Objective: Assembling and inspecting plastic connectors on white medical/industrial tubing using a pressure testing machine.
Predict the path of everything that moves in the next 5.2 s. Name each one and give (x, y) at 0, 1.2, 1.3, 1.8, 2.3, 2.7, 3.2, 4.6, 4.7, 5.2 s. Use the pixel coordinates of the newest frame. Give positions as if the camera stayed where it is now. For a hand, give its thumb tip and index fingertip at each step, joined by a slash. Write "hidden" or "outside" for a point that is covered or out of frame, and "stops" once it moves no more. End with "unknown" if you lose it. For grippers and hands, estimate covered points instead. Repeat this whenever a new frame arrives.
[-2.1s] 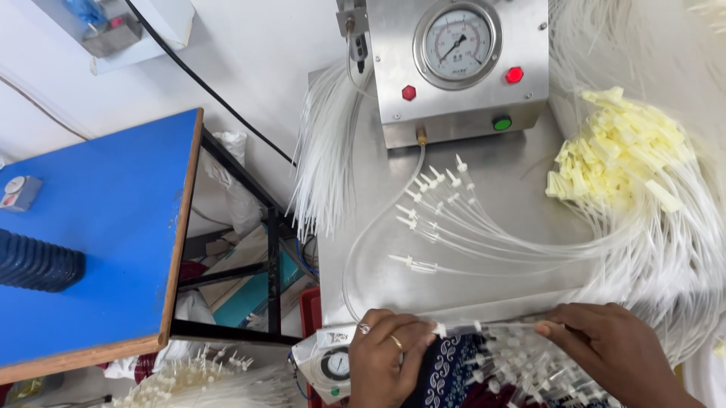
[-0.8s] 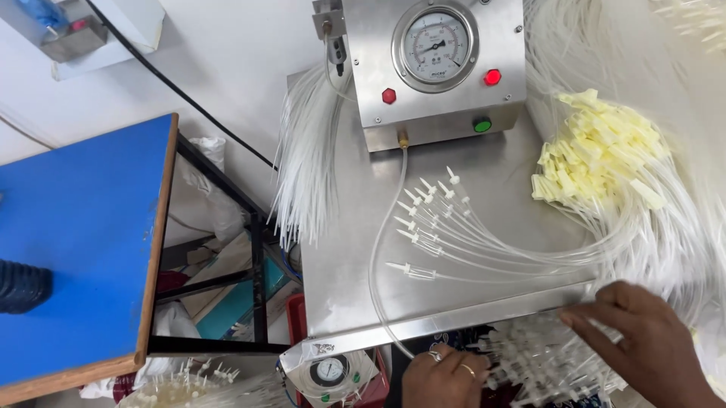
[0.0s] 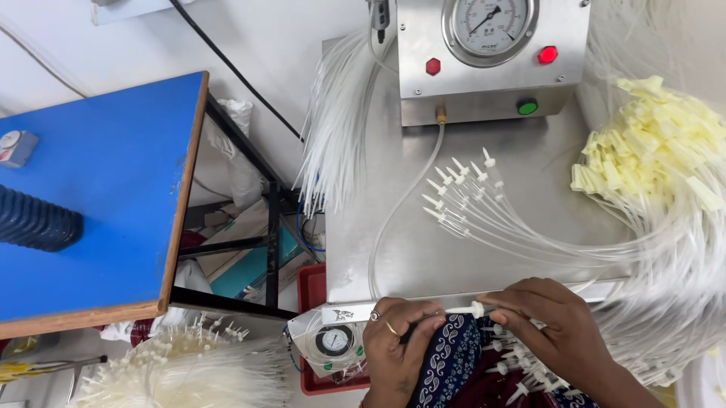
clear air hose of the tester: (392, 213) (368, 218) (366, 218) (381, 227) (407, 231) (391, 224) (392, 223) (373, 208) (374, 209) (403, 225)
clear tube with white spike connector: (490, 309) (485, 305) (486, 305) (498, 354) (508, 381) hidden hidden hidden hidden hidden
clear tube with white spike connector: hidden hidden hidden hidden hidden (473, 269) (500, 330) (492, 304) (491, 305) (505, 372)
left hand: (440, 316)/(433, 303) (463, 312)/(452, 304) (463, 312)/(452, 304) (468, 351)/(462, 348) (491, 393)/(476, 376) (462, 349)/(462, 339) (455, 339)/(455, 330) (471, 307)/(461, 298) (470, 306)/(460, 297) (480, 374)/(469, 367)
right hand: (495, 316)/(486, 294) (557, 311)/(545, 288) (558, 312)/(545, 288) (538, 240)/(538, 212) (474, 265)/(470, 251) (501, 292)/(493, 254) (528, 335)/(522, 312) (573, 300)/(562, 281) (569, 298)/(562, 281) (482, 288)/(486, 279)

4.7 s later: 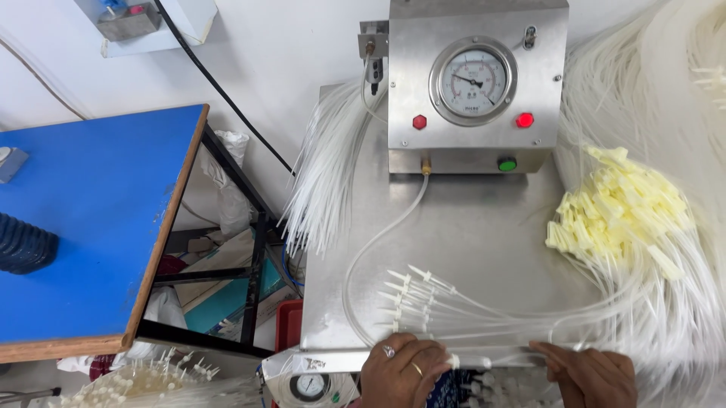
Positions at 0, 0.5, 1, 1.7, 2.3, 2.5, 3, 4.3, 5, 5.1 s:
clear air hose of the tester: (357, 255) (387, 271) (364, 273) (368, 270) (351, 263) (353, 258) (353, 260) (362, 269) (350, 260) (353, 257)
clear tube with white spike connector: (471, 362) outside hidden hidden hidden hidden hidden hidden hidden hidden
clear tube with white spike connector: hidden (420, 340) (441, 355) (480, 391) (457, 369) (469, 361) (469, 365) hidden hidden hidden
clear tube with white spike connector: hidden hidden hidden hidden hidden (411, 318) (411, 318) (463, 383) (456, 367) (460, 363)
left hand: (449, 363)/(439, 353) outside outside/(442, 403) (438, 400)/(437, 387) (424, 370)/(426, 364) (440, 367)/(439, 361) (442, 372)/(439, 366) (412, 391)/(407, 376) (424, 375)/(422, 366) (430, 371)/(429, 363)
right hand: (549, 357)/(542, 339) (462, 345)/(466, 334) (448, 368)/(440, 341) (491, 399)/(479, 372) (543, 377)/(550, 378) (549, 363)/(541, 332) (545, 366)/(533, 333) (468, 391)/(463, 364) (555, 390)/(569, 396) (556, 371)/(560, 371)

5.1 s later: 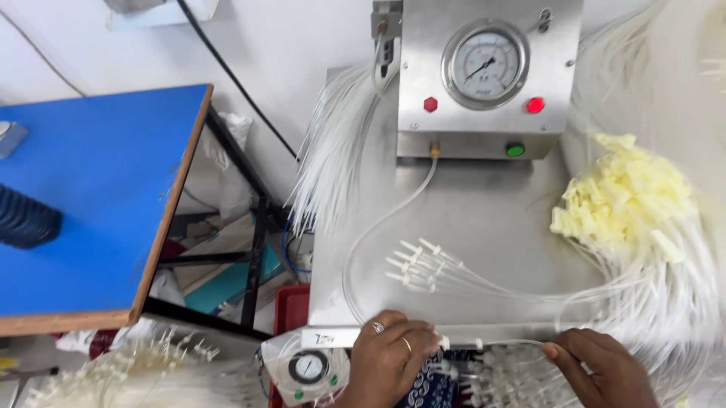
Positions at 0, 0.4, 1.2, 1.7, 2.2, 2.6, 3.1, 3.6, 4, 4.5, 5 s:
clear air hose of the tester: (361, 236) (358, 241) (383, 255) (378, 257) (375, 252) (355, 244) (362, 242) (360, 247) (385, 255) (381, 255) (372, 249)
clear tube with white spike connector: (462, 342) (465, 342) (470, 397) hidden hidden hidden hidden hidden hidden hidden hidden
clear tube with white spike connector: hidden (418, 282) (418, 282) (448, 293) (471, 376) (457, 348) (474, 341) (470, 345) (477, 403) outside hidden
clear tube with white spike connector: hidden hidden hidden hidden hidden hidden (418, 274) (418, 274) (418, 274) (440, 289) (469, 368)
left hand: (435, 346)/(433, 338) (443, 345)/(438, 338) (446, 399)/(438, 393) (466, 405)/(454, 382) (446, 375)/(447, 366) (428, 352)/(429, 345) (447, 346)/(447, 340) (443, 353)/(444, 346) (452, 402)/(446, 392) outside/(456, 393) (437, 368)/(435, 357)
right hand: (553, 352)/(557, 353) (557, 350)/(535, 312) (501, 312)/(498, 297) (463, 302)/(470, 287) (486, 378)/(481, 352) (550, 359)/(561, 364) (549, 360)/(535, 322) (548, 352)/(533, 331) (499, 305)/(499, 295) (462, 297)/(458, 279) (478, 371)/(473, 346)

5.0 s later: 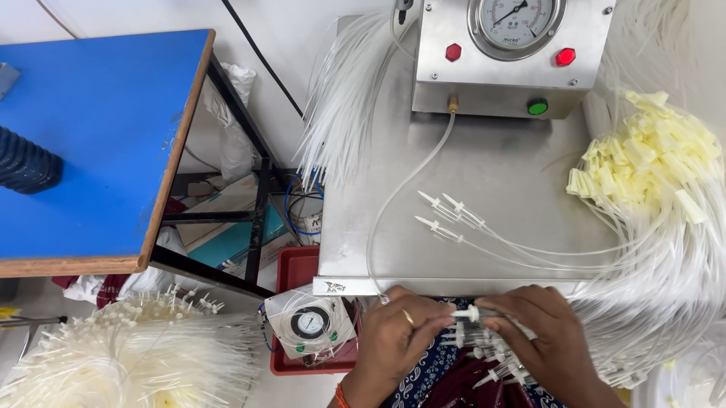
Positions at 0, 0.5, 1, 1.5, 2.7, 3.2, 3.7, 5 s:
clear air hose of the tester: (388, 201) (374, 193) (375, 194) (376, 191) (394, 196) (376, 193) (375, 195) (397, 200)
clear tube with white spike connector: (487, 314) (474, 298) (480, 292) (481, 294) hidden hidden hidden hidden
clear tube with white spike connector: (447, 232) (447, 232) (447, 232) (447, 232) (485, 317) (480, 295) (479, 298) hidden
clear tube with white spike connector: hidden hidden (449, 209) (449, 209) (449, 209) (449, 209) (449, 209) (497, 228)
left hand: (450, 317)/(448, 307) (445, 296)/(443, 291) (455, 298)/(452, 290) (453, 297)/(451, 292) (459, 322)/(461, 318) (457, 300)/(454, 291) (456, 298)/(452, 292) (488, 353)/(476, 331)
right hand: (487, 323)/(484, 299) (552, 310)/(566, 320) (555, 305)/(543, 285) (549, 306)/(550, 293) (483, 322)/(483, 304) (547, 308)/(549, 302) (553, 310)/(542, 281) (519, 259)/(516, 226)

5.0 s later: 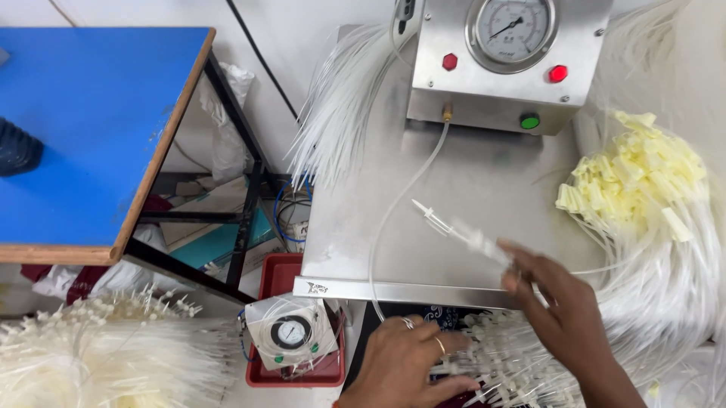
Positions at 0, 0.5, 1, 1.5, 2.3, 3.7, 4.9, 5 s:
clear air hose of the tester: (388, 213) (378, 207) (380, 200) (361, 215) (365, 214) (385, 206) (360, 215) (361, 216)
clear tube with white spike connector: (485, 246) (486, 326) (485, 330) (475, 319) (476, 325) hidden hidden hidden
clear tube with white spike connector: (439, 222) (439, 222) (439, 222) (439, 222) (439, 222) (479, 352) (485, 319) (473, 322)
left hand: (472, 374)/(461, 351) (440, 332)/(438, 319) (453, 334)/(458, 323) (449, 322)/(451, 314) (454, 322)/(450, 319) (454, 349)/(455, 341) (451, 324)/(442, 319) (450, 325)/(443, 319)
right hand: (506, 278)/(504, 245) (499, 339)/(497, 313) (500, 334)/(499, 322) (539, 333)/(538, 323) (549, 337)/(537, 320) (483, 342)/(481, 328) unknown

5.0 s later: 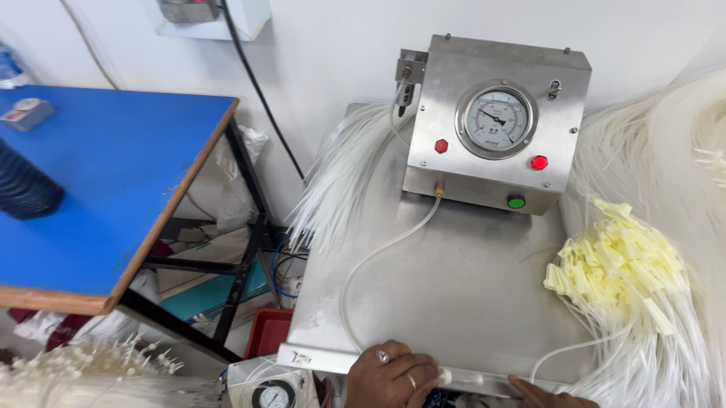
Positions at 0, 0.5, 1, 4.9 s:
clear air hose of the tester: (362, 261) (381, 261) (354, 266) hidden
clear tube with white spike connector: (462, 377) outside hidden hidden
bundle of tubes with yellow clamps: (643, 334) (643, 334) (643, 334) outside
left hand: (439, 379)/(432, 372) outside/(431, 403) outside outside
right hand: (531, 405)/(516, 377) (532, 402)/(531, 399) outside (266, 367)/(236, 351)

